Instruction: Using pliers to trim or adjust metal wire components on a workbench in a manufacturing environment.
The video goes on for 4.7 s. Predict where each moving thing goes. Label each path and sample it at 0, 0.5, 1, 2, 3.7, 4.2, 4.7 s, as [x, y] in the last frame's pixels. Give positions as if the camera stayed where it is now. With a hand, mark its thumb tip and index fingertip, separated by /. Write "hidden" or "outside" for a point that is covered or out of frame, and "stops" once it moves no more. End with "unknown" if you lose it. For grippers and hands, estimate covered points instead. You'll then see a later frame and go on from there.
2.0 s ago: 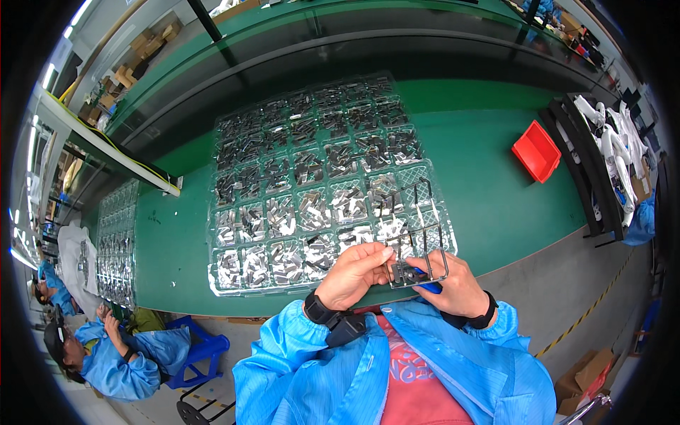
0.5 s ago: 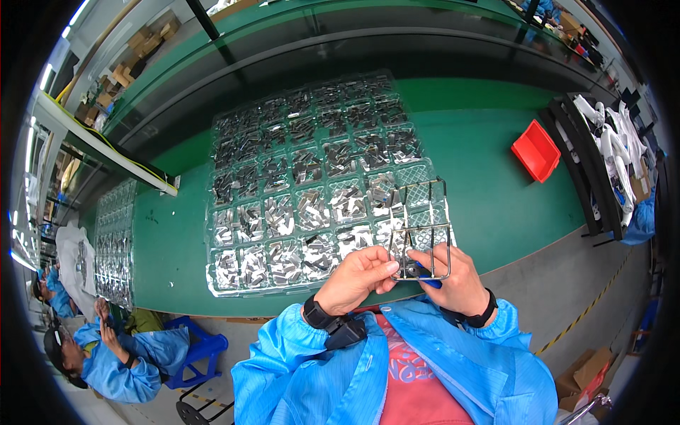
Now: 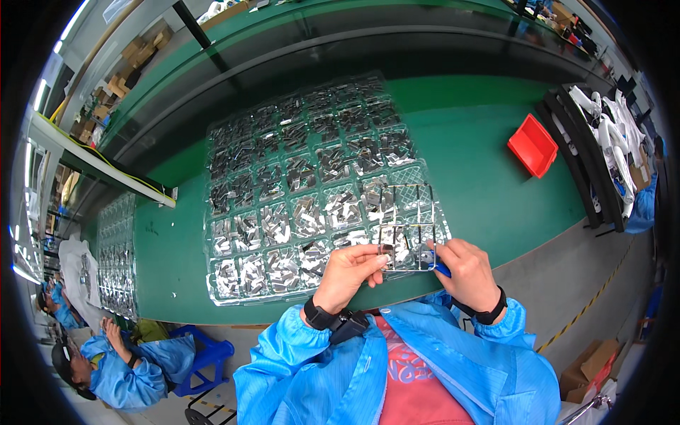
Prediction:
blue-handled cutting pliers: [437, 263] [473, 241] [489, 229] [451, 241] hidden hidden [516, 227]
bare metal sprue frame: [408, 227] [404, 228] [342, 227] [214, 370] hidden hidden hidden
left hand: [383, 259]/[388, 252] [377, 254]/[380, 245] [325, 271]/[326, 261] [234, 385]/[231, 380] [306, 324]/[309, 324] [304, 325]/[309, 324] [257, 328]/[264, 329]
right hand: [439, 269]/[435, 246] [471, 247]/[475, 226] [481, 230]/[487, 208] [433, 249]/[431, 221] unknown

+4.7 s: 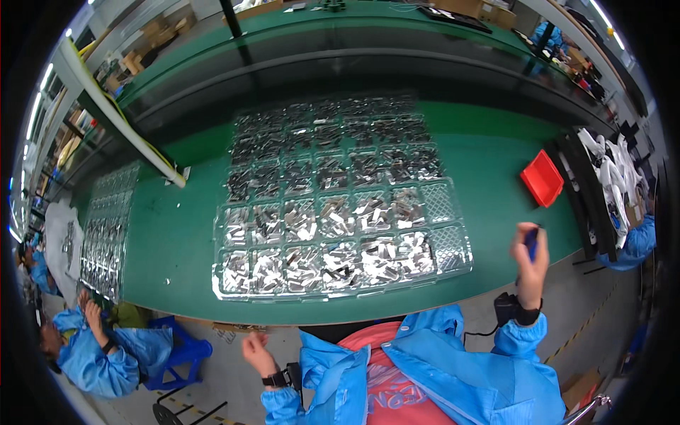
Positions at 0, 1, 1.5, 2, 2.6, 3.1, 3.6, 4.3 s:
blue-handled cutting pliers: [531, 243] [496, 186] [497, 184] [501, 188] [505, 190] hidden hidden hidden
left hand: [252, 334]/[259, 336] [220, 305]/[215, 303] [97, 288]/[87, 287] [93, 250]/[87, 254] [147, 241]/[150, 237] [168, 214]/[169, 209] [167, 215]/[170, 210] unknown
right hand: [518, 246]/[522, 231] [486, 191]/[489, 178] [489, 189]/[492, 176] [494, 193]/[497, 180] [494, 192]/[500, 179] [500, 191]/[507, 179] [505, 189]/[509, 179] [509, 187]/[512, 176]

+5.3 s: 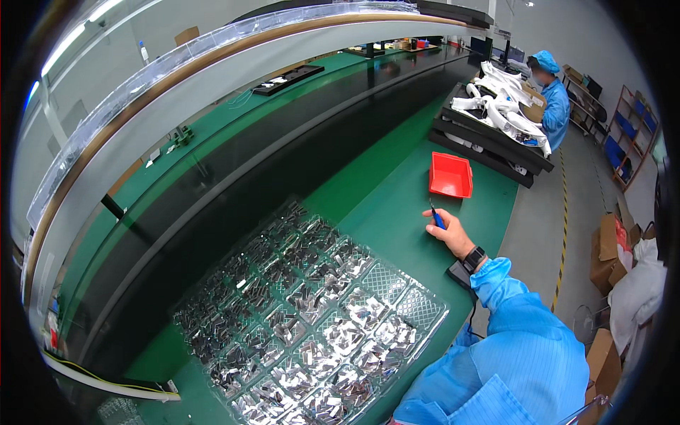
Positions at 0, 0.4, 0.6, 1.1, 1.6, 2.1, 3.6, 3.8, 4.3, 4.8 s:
blue-handled cutting pliers: [437, 218] [437, 220] [428, 222] [443, 200] hidden hidden hidden hidden hidden hidden
right hand: [427, 228]/[425, 216] [427, 234]/[424, 217] [423, 237]/[419, 214] [433, 212]/[430, 195] [436, 212]/[431, 194] [434, 205]/[431, 189] [433, 206]/[431, 194] [434, 206]/[432, 195] [433, 213]/[431, 201] [435, 213]/[433, 201]

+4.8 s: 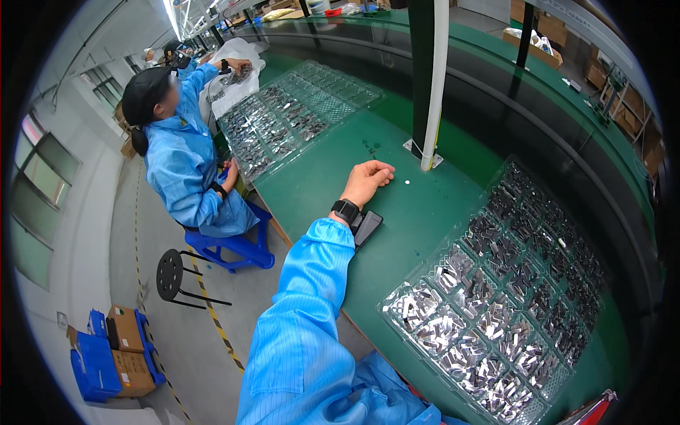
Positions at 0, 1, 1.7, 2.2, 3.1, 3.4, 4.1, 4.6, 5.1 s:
blue-handled cutting pliers: hidden hidden hidden hidden [575, 411] [575, 407] [572, 417] outside outside
metal sprue frame with shiny tabs: hidden hidden hidden hidden hidden [400, 208] [512, 350] [534, 352] [558, 385]
stack of metal sprue frames: hidden [226, 50] [226, 50] [226, 50] [405, 235] stops

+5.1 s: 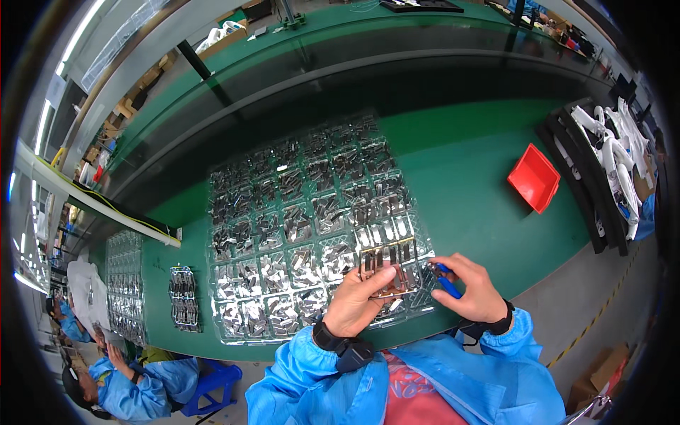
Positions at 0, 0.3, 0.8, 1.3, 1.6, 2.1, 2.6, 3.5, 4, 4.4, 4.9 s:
blue-handled cutting pliers: [444, 280] [437, 285] [437, 280] [437, 281] [439, 279] [441, 256] [440, 261] [438, 265] stops
metal sprue frame with shiny tabs: [387, 246] [392, 241] [398, 244] [405, 237] [405, 237] [397, 224] [400, 235] [406, 240] [401, 252] [404, 260] [404, 262]
left hand: [382, 266]/[394, 263] [393, 267]/[399, 266] [399, 266]/[403, 273] [404, 264]/[405, 273] [406, 265]/[409, 270] [397, 241]/[403, 241] [397, 252]/[404, 250] [398, 247]/[407, 256] [395, 251]/[398, 245] [398, 248]/[406, 254] [402, 251]/[409, 266]
right hand: [438, 293]/[436, 260] [433, 295]/[428, 266] [433, 289]/[428, 262] [433, 289]/[429, 260] [435, 285]/[429, 257] [442, 265]/[439, 241] [439, 267]/[436, 241] [437, 270]/[431, 244] [441, 271]/[433, 246] [436, 269]/[431, 242] [433, 272]/[428, 247]

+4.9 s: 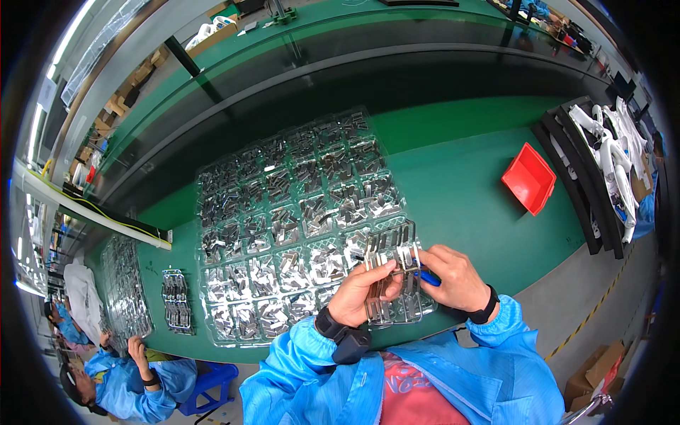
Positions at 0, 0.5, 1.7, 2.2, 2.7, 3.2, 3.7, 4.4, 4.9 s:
blue-handled cutting pliers: [426, 274] [428, 260] [425, 257] [427, 270] [423, 272] [424, 268] [430, 266] [421, 284] [425, 276]
metal sprue frame with shiny tabs: [392, 269] [396, 261] [404, 278] [410, 286] [413, 293] [412, 288] [409, 275] [420, 278] [420, 274]
left hand: [390, 258]/[397, 273] [376, 242]/[395, 241] [383, 243]/[394, 254] [384, 257]/[392, 262] [389, 260]/[401, 265] [388, 253]/[403, 260] [379, 246]/[389, 252] [388, 252]/[397, 259] [392, 268]/[397, 271]
right hand: [422, 279]/[417, 254] [428, 267]/[422, 241] [425, 264]/[421, 241] [427, 271]/[423, 251] [421, 278]/[415, 252] [423, 273]/[417, 251] [426, 274]/[424, 250] [418, 291]/[412, 263] [424, 281]/[418, 255]

